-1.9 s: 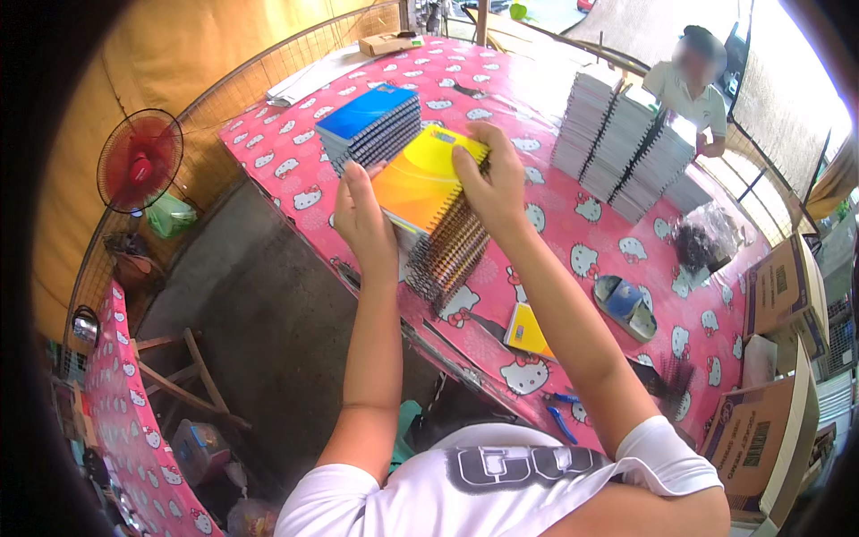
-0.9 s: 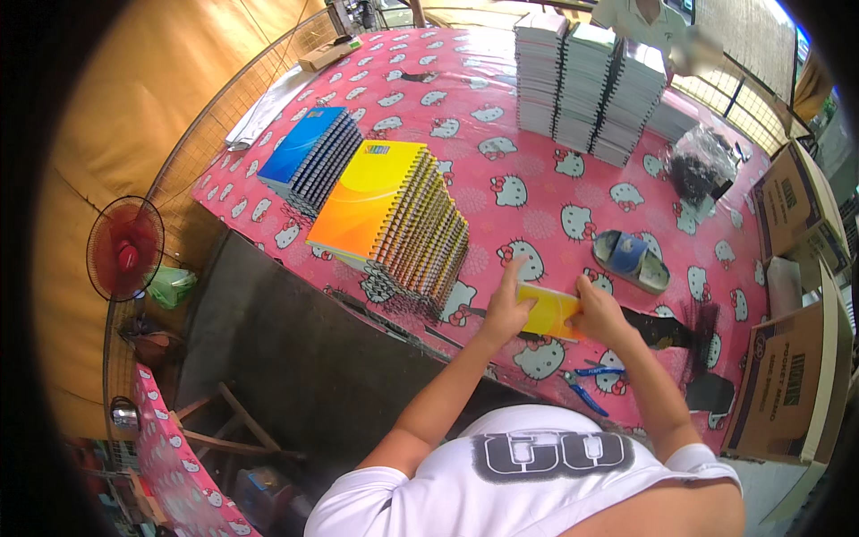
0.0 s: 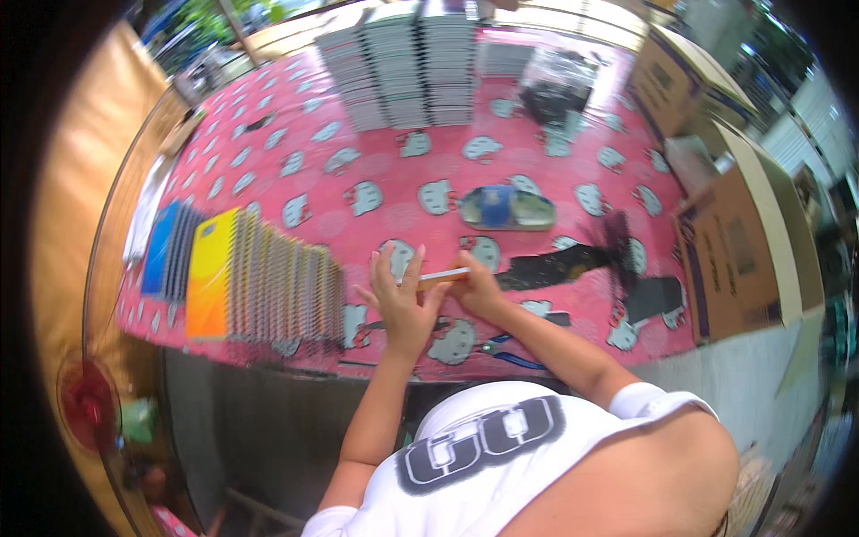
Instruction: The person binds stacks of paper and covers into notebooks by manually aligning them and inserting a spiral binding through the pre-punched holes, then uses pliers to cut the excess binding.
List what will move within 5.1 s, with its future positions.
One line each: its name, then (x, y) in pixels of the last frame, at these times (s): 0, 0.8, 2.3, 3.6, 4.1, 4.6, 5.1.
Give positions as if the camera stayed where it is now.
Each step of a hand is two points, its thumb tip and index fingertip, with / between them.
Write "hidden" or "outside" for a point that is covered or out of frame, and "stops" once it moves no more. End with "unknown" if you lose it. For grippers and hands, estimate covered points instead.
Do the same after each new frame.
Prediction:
yellow-orange notebook: (432, 279) (435, 288) (436, 286) (441, 290) (436, 292) stops
blue slide sandal: (506, 208) (506, 208) (506, 208) (520, 236) (463, 256) (447, 244) (423, 261)
black spiral coil: hidden hidden hidden (466, 285) (458, 287) (436, 279) (445, 286)
left hand: (431, 283)/(418, 262) (443, 285)/(438, 277) (451, 295)/(445, 280) (452, 294)/(435, 274) (434, 292)/(423, 275) (405, 290)/(398, 269) (400, 297)/(394, 276)
right hand: (440, 290)/(450, 275) (594, 226)/(588, 223) (459, 287)/(466, 271) (507, 267)/(497, 236) (492, 260)/(484, 237) (466, 262)/(455, 236) (451, 268)/(439, 242)

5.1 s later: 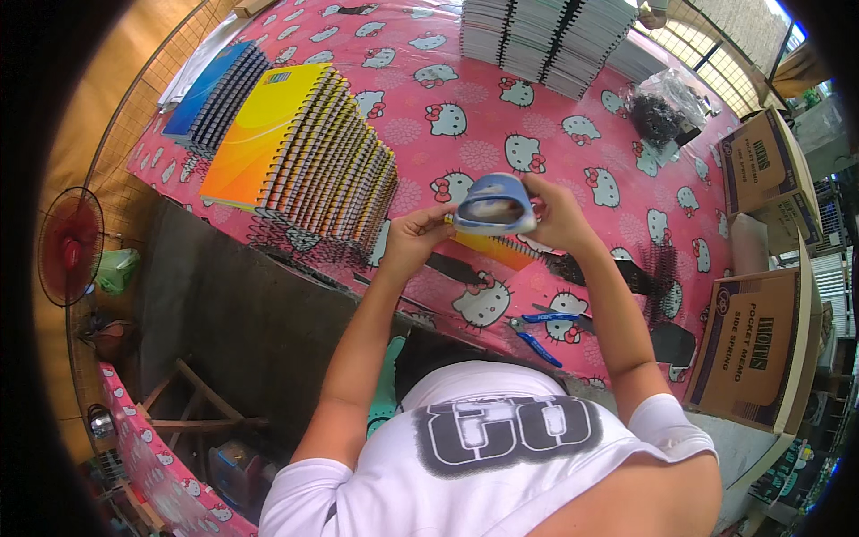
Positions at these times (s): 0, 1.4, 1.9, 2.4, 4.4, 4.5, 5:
yellow-orange notebook: (491, 248) (490, 228) (223, 113) (266, 123) (245, 139) stops
blue slide sandal: (494, 207) (581, 191) stops
blue-handled cutting pliers: (537, 332) (508, 286) (536, 277) (525, 288) (348, 189) stops
black spiral coil: (501, 240) (503, 230) (154, 102) (292, 129) (270, 148) stops
left hand: (450, 231)/(454, 209) (473, 251)/(470, 248) (148, 192)/(160, 219) (208, 151)/(207, 148) (286, 209)/(264, 200) stops
right hand: (516, 226)/(515, 196) (507, 303)/(524, 267) (526, 292)/(540, 269) (523, 301)/(541, 271) (347, 214)/(382, 158) (352, 217)/(383, 169) (343, 221)/(386, 177)

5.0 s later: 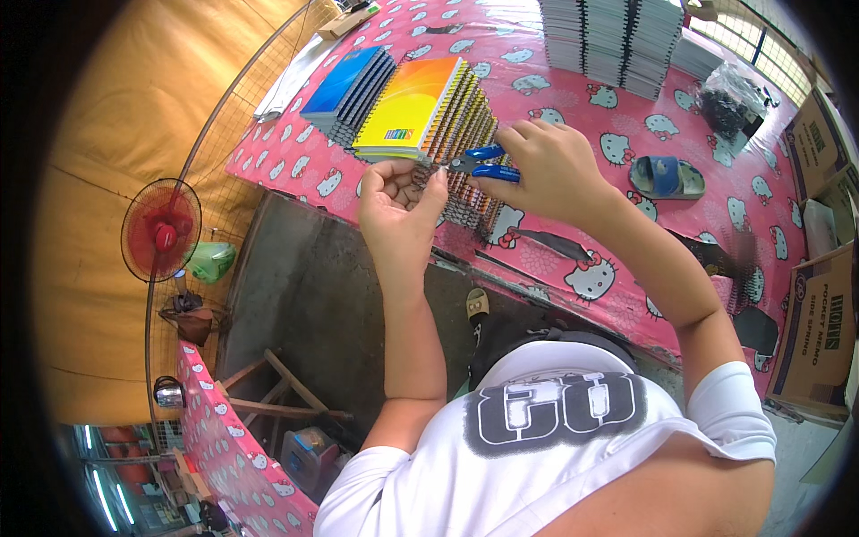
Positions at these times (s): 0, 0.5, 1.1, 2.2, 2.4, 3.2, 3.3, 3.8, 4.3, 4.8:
blue-handled cutting pliers: (482, 164) (482, 169) (482, 181) (504, 193) (491, 193) (501, 198) (493, 203) (496, 202) (514, 198) (503, 200)
bunch of black coil offcuts: (419, 177) (419, 182) (420, 185) (424, 201) (429, 204) (441, 208) (439, 209) (439, 212) (435, 214) (445, 215)
left hand: (438, 171)/(411, 162) (438, 175)/(409, 166) (436, 182)/(411, 173) (447, 194)/(423, 185) (451, 195)/(425, 185) (464, 204)/(438, 191) (457, 203)/(434, 191) (461, 204)/(440, 197) (459, 205)/(439, 199) (468, 210)/(445, 199)
right hand: (479, 184)/(511, 152) (480, 186)/(509, 154) (480, 203)/(510, 174) (496, 203)/(526, 179) (486, 209)/(515, 187) (495, 213)/(523, 186) (492, 220)/(520, 198) (494, 218)/(522, 201) (512, 217)/(530, 184) (501, 218)/(526, 190)

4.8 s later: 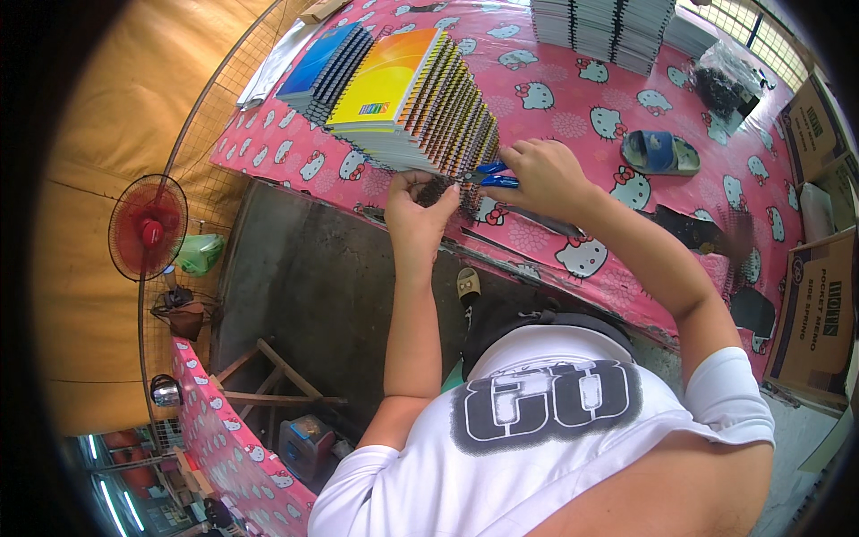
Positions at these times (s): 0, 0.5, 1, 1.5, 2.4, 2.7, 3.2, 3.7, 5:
blue-handled cutting pliers: (490, 175) (489, 183) (489, 188) (492, 186) (506, 188) (509, 182) (503, 188) (496, 190) (491, 192)
bunch of black coil offcuts: (429, 192) (427, 195) (427, 198) (431, 198) (438, 200) (438, 202) (452, 205) (447, 207) (444, 214)
left hand: (453, 187)/(429, 176) (456, 185)/(429, 177) (455, 190)/(429, 181) (461, 192)/(438, 184) (466, 194)/(449, 189) (464, 196)/(448, 190) (475, 200)/(458, 199) (465, 200)/(450, 192) (457, 202)/(442, 202)
right hand: (488, 194)/(514, 164) (486, 197)/(510, 175) (494, 205)/(513, 185) (489, 203)/(515, 184) (507, 204)/(524, 176) (508, 202)/(521, 163) (505, 202)/(525, 183) (495, 197)/(518, 186) (496, 207)/(511, 181)

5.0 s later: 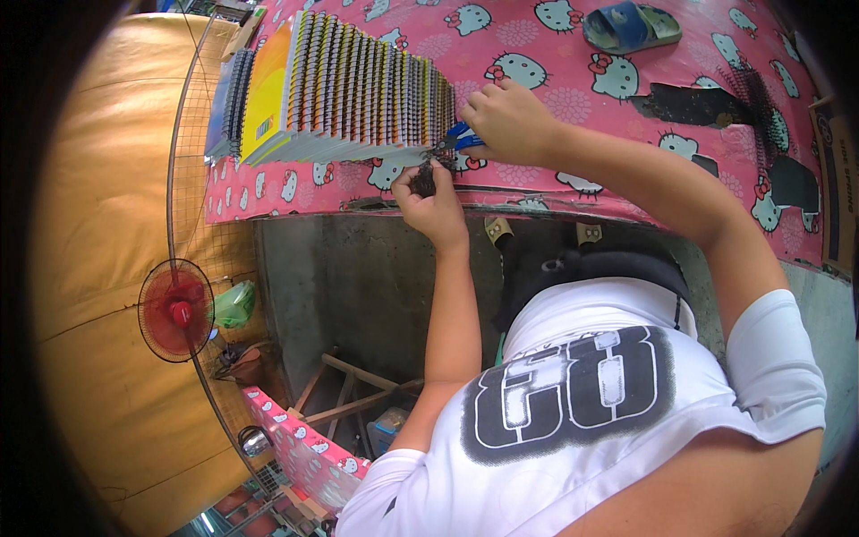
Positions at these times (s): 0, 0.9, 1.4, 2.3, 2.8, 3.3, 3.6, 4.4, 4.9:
blue-handled cutting pliers: (460, 137) (471, 134) (481, 134) (471, 146) (477, 143) (484, 146) (479, 142) (482, 165) (572, 104)
bunch of black coil offcuts: (423, 180) (418, 181) (418, 177) (422, 175) (429, 175) (427, 177) (429, 176) (444, 181) outside
left hand: (431, 162)/(415, 169) (427, 161)/(416, 166) (424, 165)/(414, 168) (442, 161)/(426, 161) (451, 160)/(434, 161) (448, 164)/(429, 166) (453, 162)/(435, 164) (462, 177)/(434, 165) outside
right hand: (473, 151)/(477, 117) (478, 148)/(483, 112) (484, 148)/(496, 119) (480, 161)/(492, 135) (485, 157)/(491, 122) (494, 160)/(510, 134) (490, 153)/(491, 122) (505, 165)/(510, 158) (560, 69)/(551, 100)

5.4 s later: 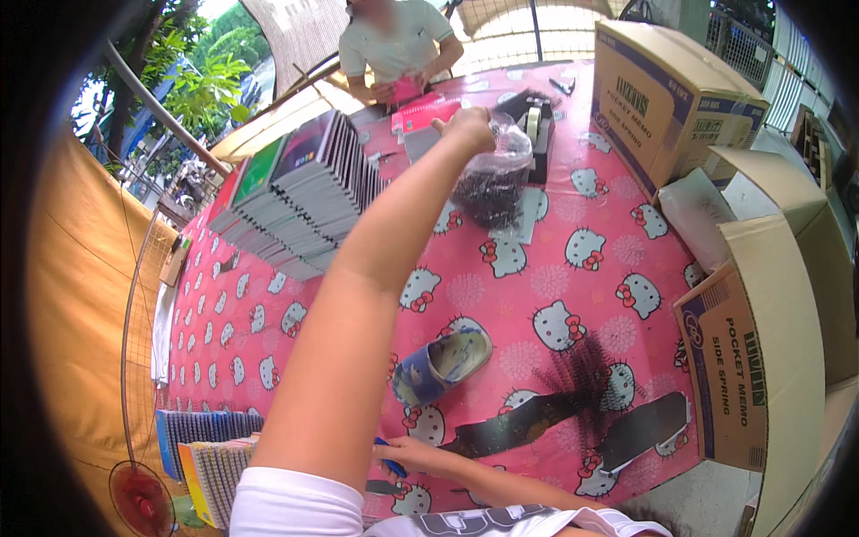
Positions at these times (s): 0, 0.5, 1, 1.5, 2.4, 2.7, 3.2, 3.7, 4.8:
blue-handled cutting pliers: (389, 458) (407, 431) (256, 507) (265, 505) (264, 503) (273, 504) (277, 503) (272, 502) (283, 498)
left hand: (492, 148)/(485, 122) (273, 396)/(281, 299) (219, 459)/(202, 425) (235, 467)/(208, 427) (235, 473)/(207, 429) (241, 478)/(208, 431) (236, 479)/(212, 434) stops
right hand: (368, 444)/(382, 463) (398, 420)/(398, 424) (267, 516)/(246, 492) (261, 512)/(277, 501) (271, 511)/(253, 489) (263, 506)/(279, 494) (265, 504)/(279, 493) (280, 510)/(266, 488) (286, 509)/(280, 489)

